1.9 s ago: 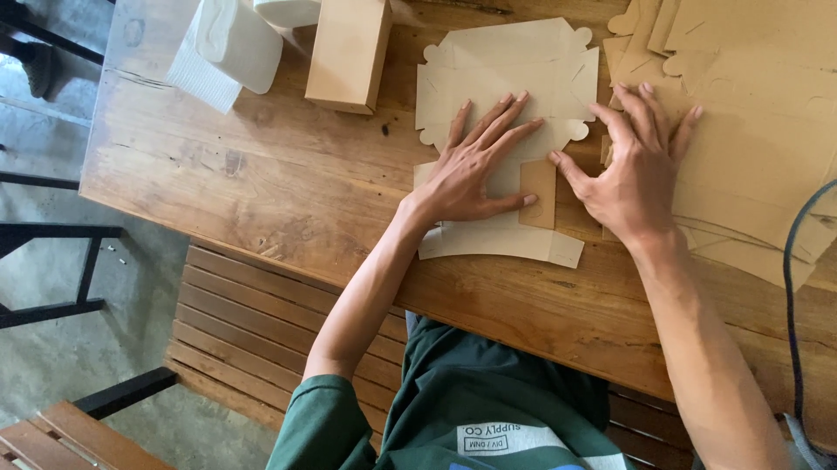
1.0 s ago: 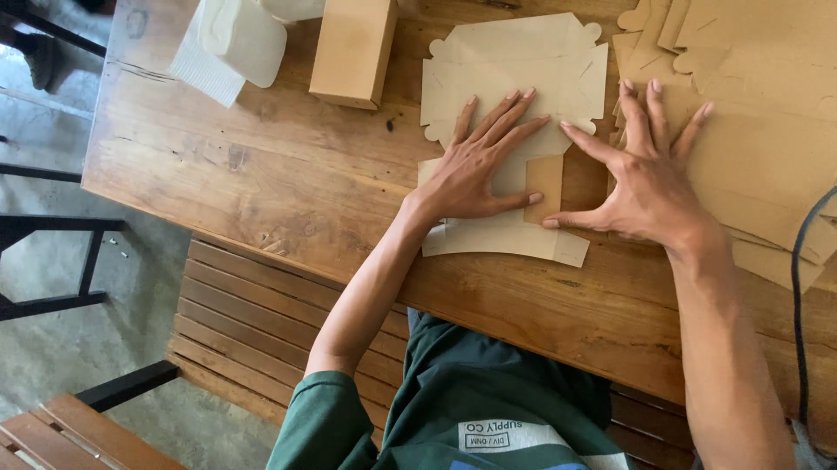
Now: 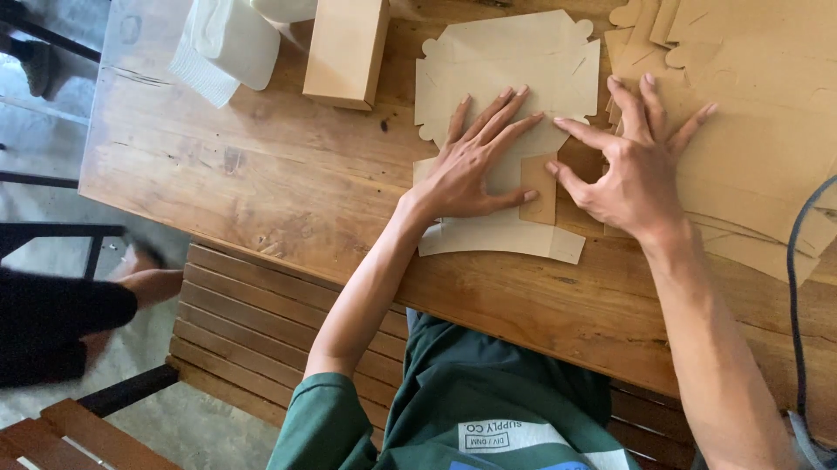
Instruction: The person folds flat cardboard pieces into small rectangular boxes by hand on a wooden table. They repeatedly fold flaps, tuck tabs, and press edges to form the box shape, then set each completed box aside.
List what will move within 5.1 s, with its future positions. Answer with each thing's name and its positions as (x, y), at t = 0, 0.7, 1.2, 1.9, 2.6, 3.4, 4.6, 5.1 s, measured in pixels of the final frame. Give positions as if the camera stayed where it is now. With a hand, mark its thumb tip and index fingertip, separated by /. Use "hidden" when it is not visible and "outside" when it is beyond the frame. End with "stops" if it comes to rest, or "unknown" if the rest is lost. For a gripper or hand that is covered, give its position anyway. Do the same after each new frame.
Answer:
right hand: (547, 172)/(560, 124) (546, 222)/(554, 113) (548, 168)/(561, 122) (552, 223)/(561, 118) (549, 223)/(560, 117) (547, 159)/(566, 119) (549, 201)/(562, 118) (553, 157)/(570, 120)

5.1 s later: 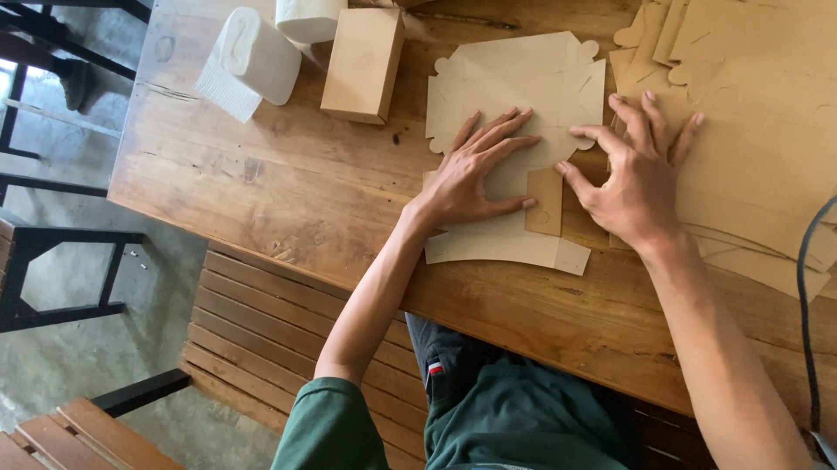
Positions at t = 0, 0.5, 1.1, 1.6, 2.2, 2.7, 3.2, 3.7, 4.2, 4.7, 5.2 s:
flat die-cut cardboard box blank: (513, 148) (513, 146) (511, 144) (512, 148) (508, 151) (509, 154) (532, 156) (534, 152) stops
left hand: (536, 202)/(540, 136) (536, 201)/(541, 136) (531, 196)/(536, 137) (433, 181)/(421, 159) (429, 182)/(417, 180) (448, 208)/(460, 192) (483, 235)/(489, 217) (500, 229)/(474, 159) (487, 179)/(472, 127) (499, 213)/(473, 140) (504, 228)/(476, 142)
right hand: (558, 170)/(575, 135) (548, 214)/(570, 130) (548, 224)/(565, 129) (555, 174)/(570, 135) (570, 198)/(519, 164) (548, 190)/(519, 163) (504, 208)/(523, 154) stops

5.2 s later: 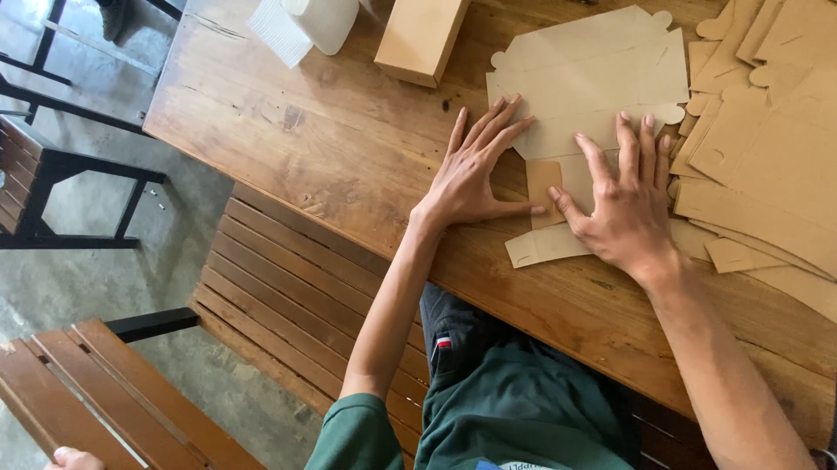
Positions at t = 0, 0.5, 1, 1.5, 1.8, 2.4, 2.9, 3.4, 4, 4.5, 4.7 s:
left hand: (545, 211)/(533, 118) (535, 162)/(526, 113) (544, 203)/(531, 113) (546, 220)/(532, 114) (545, 207)/(534, 116) (538, 166)/(529, 108) (545, 209)/(533, 113) (545, 221)/(536, 114) (535, 163)/(528, 108) (540, 184)/(531, 113) (542, 204)/(534, 114)

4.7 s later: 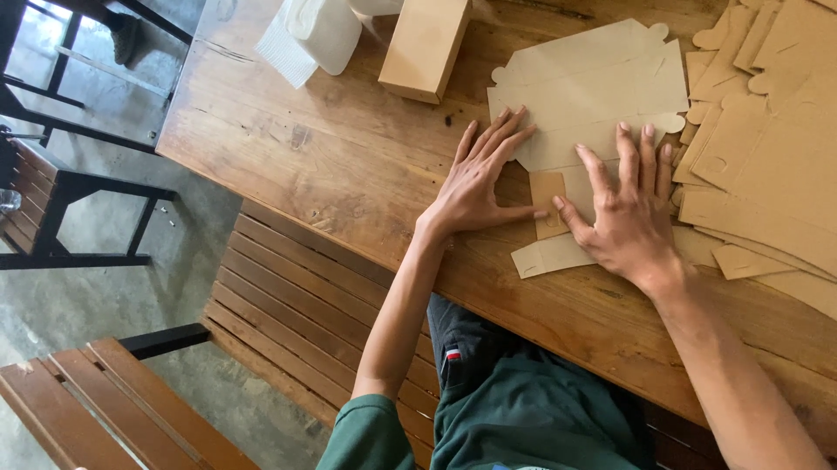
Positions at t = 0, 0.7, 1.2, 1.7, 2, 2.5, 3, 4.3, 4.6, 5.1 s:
flat die-cut cardboard box blank: (596, 148) (596, 148) (595, 148) (596, 149) (596, 149) (594, 154) (591, 164) (575, 217) (577, 203) (574, 200)
left hand: (547, 214)/(535, 127) (547, 210)/(534, 127) (537, 176)/(530, 125) (548, 223)/(536, 128) (549, 230)/(541, 131) (519, 176)/(550, 162) (523, 196)/(530, 177) (599, 171)/(580, 108) (623, 125)/(616, 70) (612, 135)/(614, 71)
right hand: (557, 202)/(579, 144) (556, 202)/(579, 143) (555, 204)/(579, 143) (557, 203)/(580, 144) (561, 202)/(583, 145) (656, 192)/(612, 155) (692, 182)/(671, 169) (654, 172)/(668, 177) (642, 163)/(646, 153) (639, 132)/(651, 93)

